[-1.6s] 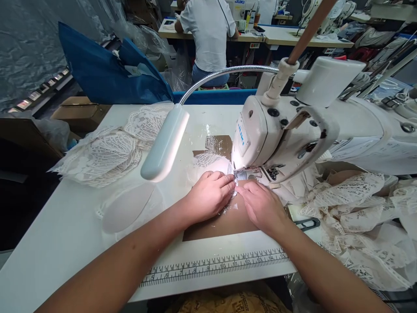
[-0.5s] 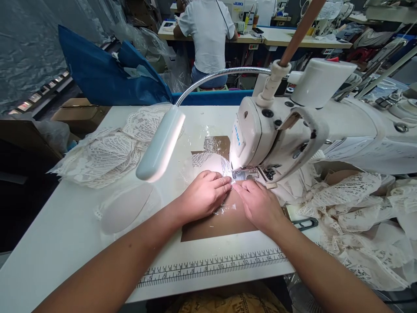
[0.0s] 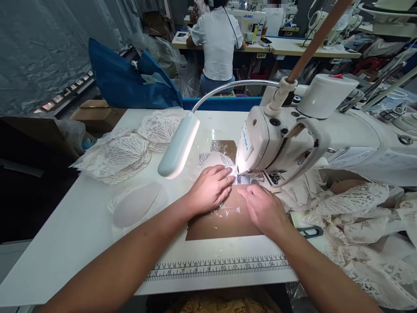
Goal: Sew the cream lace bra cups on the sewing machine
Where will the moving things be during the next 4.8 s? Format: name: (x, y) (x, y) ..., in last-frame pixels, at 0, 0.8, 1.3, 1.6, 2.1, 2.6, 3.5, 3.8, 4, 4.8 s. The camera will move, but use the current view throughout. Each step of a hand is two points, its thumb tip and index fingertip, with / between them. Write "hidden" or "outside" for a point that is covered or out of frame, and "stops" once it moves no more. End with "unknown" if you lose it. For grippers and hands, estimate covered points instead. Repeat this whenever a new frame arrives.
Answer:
cream lace bra cup: (215, 165) (209, 167) (196, 163) stops
cream lace bra cup: (137, 205) (137, 205) (156, 240) (224, 237) (234, 226) (232, 222) (228, 220) (223, 217) (219, 214) (219, 207)
left hand: (230, 188)/(235, 179) (213, 180)/(211, 164) (139, 222)/(136, 228) (227, 212)/(225, 211) (231, 203)/(232, 198) (234, 200)/(236, 191) (236, 203)/(237, 189) (232, 199)/(238, 185) (229, 195)/(239, 183) (233, 201)/(238, 192)
right hand: (251, 199)/(238, 190) (246, 205)/(238, 198) (248, 204)/(239, 197) (253, 206)/(246, 205) (244, 210)/(247, 217) (245, 203)/(240, 192) (243, 200)/(240, 191) (242, 200)/(241, 191) (242, 199)/(240, 187) (253, 200)/(240, 196)

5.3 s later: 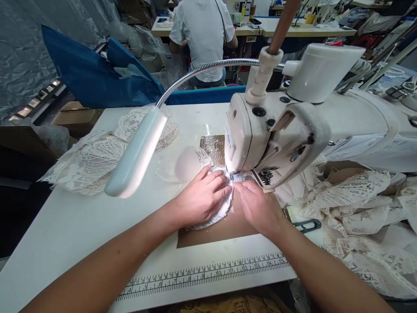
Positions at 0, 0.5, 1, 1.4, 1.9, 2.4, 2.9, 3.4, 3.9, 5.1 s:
cream lace bra cup: (212, 206) (212, 205) (212, 197) (211, 190) (210, 182) (211, 180) (210, 179) (209, 176) (209, 176) (208, 170)
left hand: (224, 198)/(233, 189) (226, 200)/(235, 192) (225, 195)/(233, 186) (225, 191)/(231, 182) (223, 200)/(228, 187) (220, 192)/(216, 197) (219, 205)/(230, 193) (220, 203)/(229, 190) (220, 205)/(231, 198) (222, 195)/(230, 185)
right hand: (245, 193)/(234, 186) (243, 195)/(232, 186) (244, 193)/(231, 181) (245, 196)/(231, 185) (245, 196)/(232, 187) (247, 198)/(231, 189) (248, 200)/(233, 193) (249, 199)/(232, 190) (249, 205)/(232, 203) (249, 201)/(234, 195)

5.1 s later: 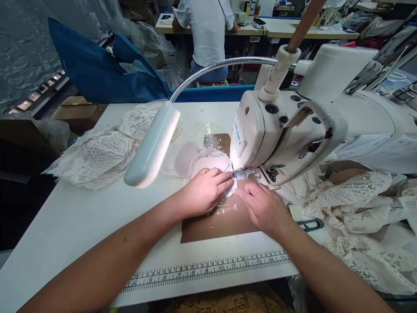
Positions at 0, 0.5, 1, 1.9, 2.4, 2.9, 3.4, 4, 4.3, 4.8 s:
cream lace bra cup: (212, 168) (208, 164) (206, 171) (209, 183) (209, 181) (207, 169) (201, 169) (217, 213) (213, 212) (209, 227)
black thread snips: (310, 225) (310, 225) (310, 225) (310, 225) (310, 225) (310, 225) (310, 225) (291, 224) (294, 225) (271, 218)
left hand: (226, 192)/(234, 182) (221, 184)/(232, 178) (223, 192)/(225, 178) (232, 200)/(236, 190) (227, 196)/(235, 188) (219, 183)/(229, 174) (223, 184)/(224, 167) (224, 251)/(236, 232) (220, 199)/(221, 170) (221, 206)/(220, 202)
right hand: (252, 199)/(237, 193) (252, 194)/(234, 181) (253, 196)/(239, 188) (246, 209)/(241, 209) (249, 204)/(237, 198) (246, 194)/(233, 182) (251, 202)/(239, 189) (311, 233)/(289, 219) (310, 231)/(291, 217) (279, 229)/(263, 213)

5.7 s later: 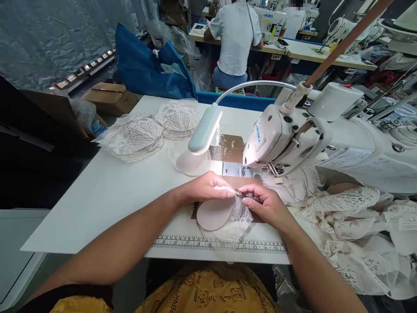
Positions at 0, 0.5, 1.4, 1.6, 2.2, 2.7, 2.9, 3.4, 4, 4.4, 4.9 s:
cream lace bra cup: (191, 161) (191, 161) (191, 161) (191, 161) (191, 161) (191, 161) (191, 161) (197, 187) (204, 204) (205, 205) (206, 207)
cream lace bra cup: (221, 214) (222, 217) (226, 212) (227, 214) (220, 214) (226, 209) (223, 211) (244, 218) (254, 229) stops
black thread snips: (249, 196) (246, 196) (251, 195) (251, 195) (249, 206) (259, 193) (263, 194) (247, 222) (233, 191) (237, 189) (239, 191)
left hand: (234, 197)/(237, 198) (238, 200)/(236, 204) (215, 183)/(212, 186) (211, 180)/(204, 182) (219, 186)/(214, 193) (231, 189)/(230, 194) (213, 186)/(202, 193) (208, 171)/(208, 170) (217, 180)/(219, 181) (225, 191)/(224, 188) (228, 189)/(226, 195)
right hand: (244, 199)/(239, 192) (239, 199)/(235, 194) (240, 197)/(239, 200) (241, 196)/(240, 200) (240, 208)/(244, 213) (248, 191)/(251, 192) (253, 190)/(257, 198) (246, 223)/(248, 227) (222, 192)/(222, 193) (227, 192)/(225, 193) (232, 193)/(227, 186)

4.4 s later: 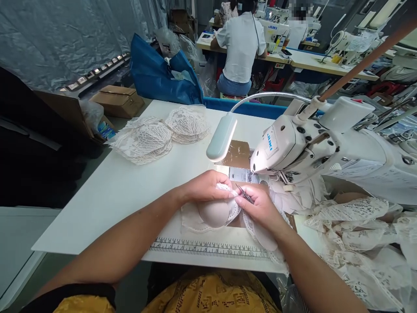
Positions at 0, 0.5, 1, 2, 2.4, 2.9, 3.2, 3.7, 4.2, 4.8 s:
cream lace bra cup: (214, 210) (216, 211) (217, 212) (221, 215) (215, 215) (217, 216) (217, 215) (217, 219) (216, 224) (186, 245)
cream lace bra cup: (264, 234) (264, 234) (264, 234) (264, 234) (264, 234) (264, 234) (264, 234) (264, 234) (265, 238) (250, 237)
black thread snips: (246, 195) (248, 197) (247, 196) (246, 198) (242, 193) (245, 187) (239, 193) (239, 195) (266, 209) (263, 222)
left hand: (234, 196)/(232, 193) (237, 195)/(234, 200) (238, 198)/(230, 202) (216, 201)/(222, 193) (226, 195)/(231, 187) (235, 199)/(234, 203) (237, 196)/(231, 201) (238, 202)/(224, 203) (230, 214)/(225, 207) (171, 239)/(166, 238)
right hand: (236, 197)/(233, 198) (241, 198)/(236, 191) (240, 197)/(236, 197) (236, 199)/(240, 206) (234, 196)/(235, 198) (246, 189)/(237, 188) (240, 196)/(235, 193) (239, 198)/(236, 197) (255, 214)/(255, 198) (257, 224)/(250, 214)

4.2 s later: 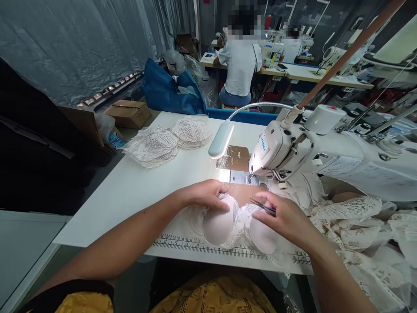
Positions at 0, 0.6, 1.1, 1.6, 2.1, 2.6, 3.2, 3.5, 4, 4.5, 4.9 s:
cream lace bra cup: (218, 223) (191, 242) (151, 185) (158, 205) (158, 205) (161, 204) (124, 117) (157, 144) (149, 138) stops
cream lace bra cup: (263, 232) (248, 237) (186, 206) (204, 195) (205, 197) (209, 196) (175, 128) (191, 134) (193, 128) stops
black thread snips: (264, 207) (262, 220) (205, 181) (208, 178) (208, 179) (209, 177) (187, 123) (197, 136) (220, 211) (282, 249) (285, 249)
left hand: (230, 211)/(226, 206) (176, 233)/(172, 232) (125, 183)/(134, 187) (139, 140)/(150, 133) (138, 129)/(143, 131) (151, 191)/(150, 180) (97, 118)/(98, 114) (146, 152)/(151, 143) (166, 183)/(178, 168) (308, 213)/(321, 202) (318, 190)/(321, 183)
right hand: (254, 212)/(254, 198) (256, 223)/(250, 214) (199, 189)/(199, 189) (199, 178)/(200, 178) (201, 178)/(201, 178) (203, 178)/(203, 172) (178, 126)/(177, 128) (194, 134)/(193, 131) (227, 213)/(224, 215) (286, 255)/(277, 248) (286, 254)/(282, 251)

